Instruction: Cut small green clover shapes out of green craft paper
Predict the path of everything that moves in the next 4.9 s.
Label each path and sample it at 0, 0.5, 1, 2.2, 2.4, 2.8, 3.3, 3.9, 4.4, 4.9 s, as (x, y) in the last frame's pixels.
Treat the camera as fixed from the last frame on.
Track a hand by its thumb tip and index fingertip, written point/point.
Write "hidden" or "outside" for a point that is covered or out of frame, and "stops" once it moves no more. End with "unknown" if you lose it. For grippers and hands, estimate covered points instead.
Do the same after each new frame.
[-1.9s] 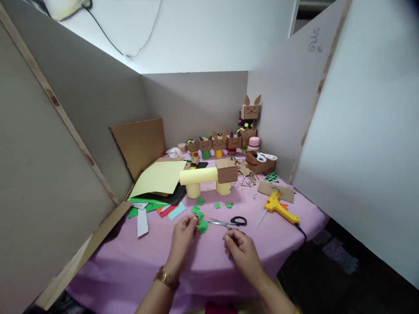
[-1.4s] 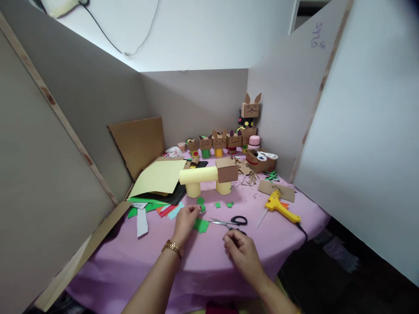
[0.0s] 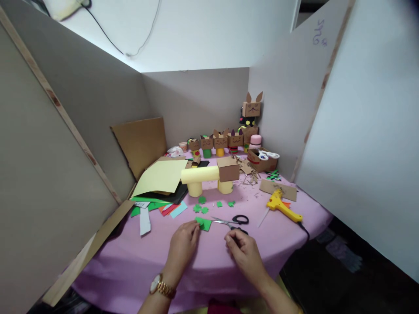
small green paper piece: (200, 223) (219, 244) (233, 255) (242, 267) (240, 265) (240, 266) (238, 262) (237, 264) (236, 268) (233, 271)
left hand: (199, 227)/(203, 226) (217, 239)/(219, 247) (224, 264)/(235, 262) (245, 269)/(237, 278) (243, 269)/(235, 277) (242, 269)/(240, 275) (237, 268)/(240, 283) (235, 263)/(235, 284) (233, 258)/(231, 280) (231, 259)/(227, 284)
right hand: (226, 237)/(227, 245) (223, 239)/(223, 243) (240, 243)/(237, 261) (247, 268)/(243, 281) (244, 273)/(242, 283) (246, 270)/(244, 282) (241, 264)/(242, 277) (244, 265)/(249, 286) (240, 265)/(246, 284) (235, 268)/(240, 287)

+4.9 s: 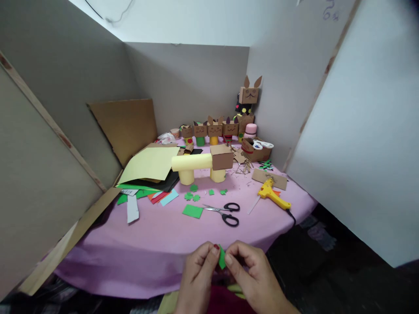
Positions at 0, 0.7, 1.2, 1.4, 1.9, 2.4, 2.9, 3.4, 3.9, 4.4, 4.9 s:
small green paper piece: (222, 258) (228, 256) (232, 261) (230, 266) (229, 257) (228, 259) (229, 259) (225, 254) (216, 221) stops
left hand: (220, 247)/(215, 270) (228, 251)/(224, 273) (222, 266)/(232, 262) (223, 273)/(235, 274) (225, 261)/(226, 272) (230, 261)/(223, 267) (228, 260)/(223, 263) (226, 259)/(223, 264) (218, 223)/(217, 229) stops
right hand: (224, 255)/(228, 273) (228, 245)/(233, 262) (228, 245)/(233, 262) (226, 252)/(233, 269) (230, 254)/(227, 270) (232, 259)/(227, 275) (232, 257)/(225, 273) (229, 254)/(226, 270) (220, 221)/(217, 230) stops

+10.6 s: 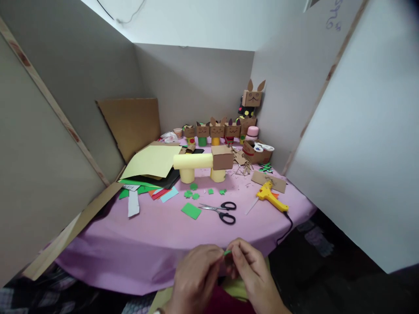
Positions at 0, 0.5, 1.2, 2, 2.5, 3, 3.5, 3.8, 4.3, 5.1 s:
small green paper piece: (227, 253) (229, 258) (229, 259) (230, 259) (228, 259) (228, 263) (232, 274) (232, 273) (235, 276) (238, 280)
left hand: (218, 259)/(227, 261) (219, 265)/(229, 264) (230, 264)/(229, 272) (226, 263)/(228, 277) (221, 259)/(221, 275) (218, 269)/(225, 272) (218, 304)/(233, 285) (223, 280)/(234, 286) (230, 281)/(229, 292) (231, 282)/(225, 295)
right hand: (231, 246)/(229, 265) (231, 250)/(231, 265) (233, 259)/(233, 277) (231, 259)/(229, 276) (226, 269)/(224, 279) (230, 262)/(229, 281) (232, 263)/(236, 283) (231, 263)/(236, 281) (238, 275)/(239, 295) (241, 285)/(240, 296)

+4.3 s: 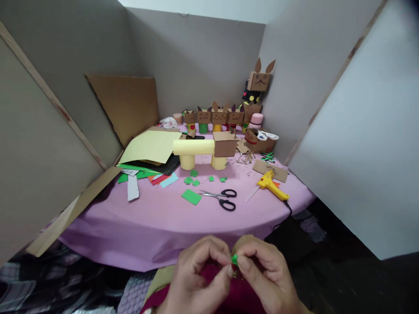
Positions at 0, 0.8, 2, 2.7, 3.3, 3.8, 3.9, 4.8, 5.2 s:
small green paper piece: (235, 260) (238, 264) (235, 252) (233, 249) (234, 249) (232, 248) (231, 247) (228, 245) (226, 244)
left hand: (230, 264)/(230, 275) (230, 265)/(225, 278) (230, 257)/(236, 265) (230, 252)/(231, 261) (232, 253)/(233, 262) (229, 255)/(233, 267) (228, 252)/(231, 266) (225, 245)/(225, 260) (224, 242)/(224, 258)
right hand: (238, 259)/(239, 277) (241, 268)/(239, 278) (239, 258)/(238, 266) (236, 255)/(235, 261) (232, 255)/(233, 262) (235, 251)/(234, 262) (236, 250)/(234, 261) (229, 249)/(229, 261) (228, 245)/(229, 261)

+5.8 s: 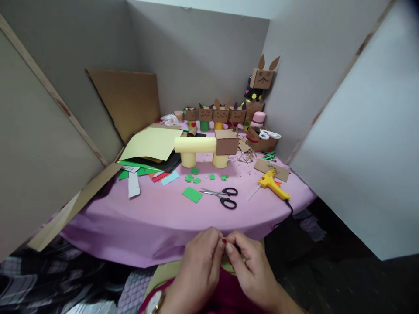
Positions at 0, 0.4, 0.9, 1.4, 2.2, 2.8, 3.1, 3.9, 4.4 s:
small green paper piece: (226, 239) (226, 238) (227, 237) (224, 234) (218, 231) (214, 229) (213, 225) (216, 229) (217, 229)
black-handled scissors: (221, 195) (221, 195) (221, 195) (221, 195) (221, 195) (224, 195) (233, 227) (219, 252) (220, 252)
left hand: (223, 241)/(222, 258) (223, 235)/(223, 252) (219, 237)/(224, 251) (224, 244)/(225, 256) (217, 233)/(217, 246) (213, 229)/(212, 241) (213, 228)/(211, 238) (214, 232)/(215, 244) (215, 234)/(217, 248)
right hand: (227, 246)/(226, 258) (229, 240)/(228, 255) (228, 238)/(229, 252) (228, 239)/(228, 253) (231, 209)/(229, 216) (231, 204)/(226, 193) (238, 231)/(228, 225) (219, 278)/(210, 246) (219, 281)/(212, 245)

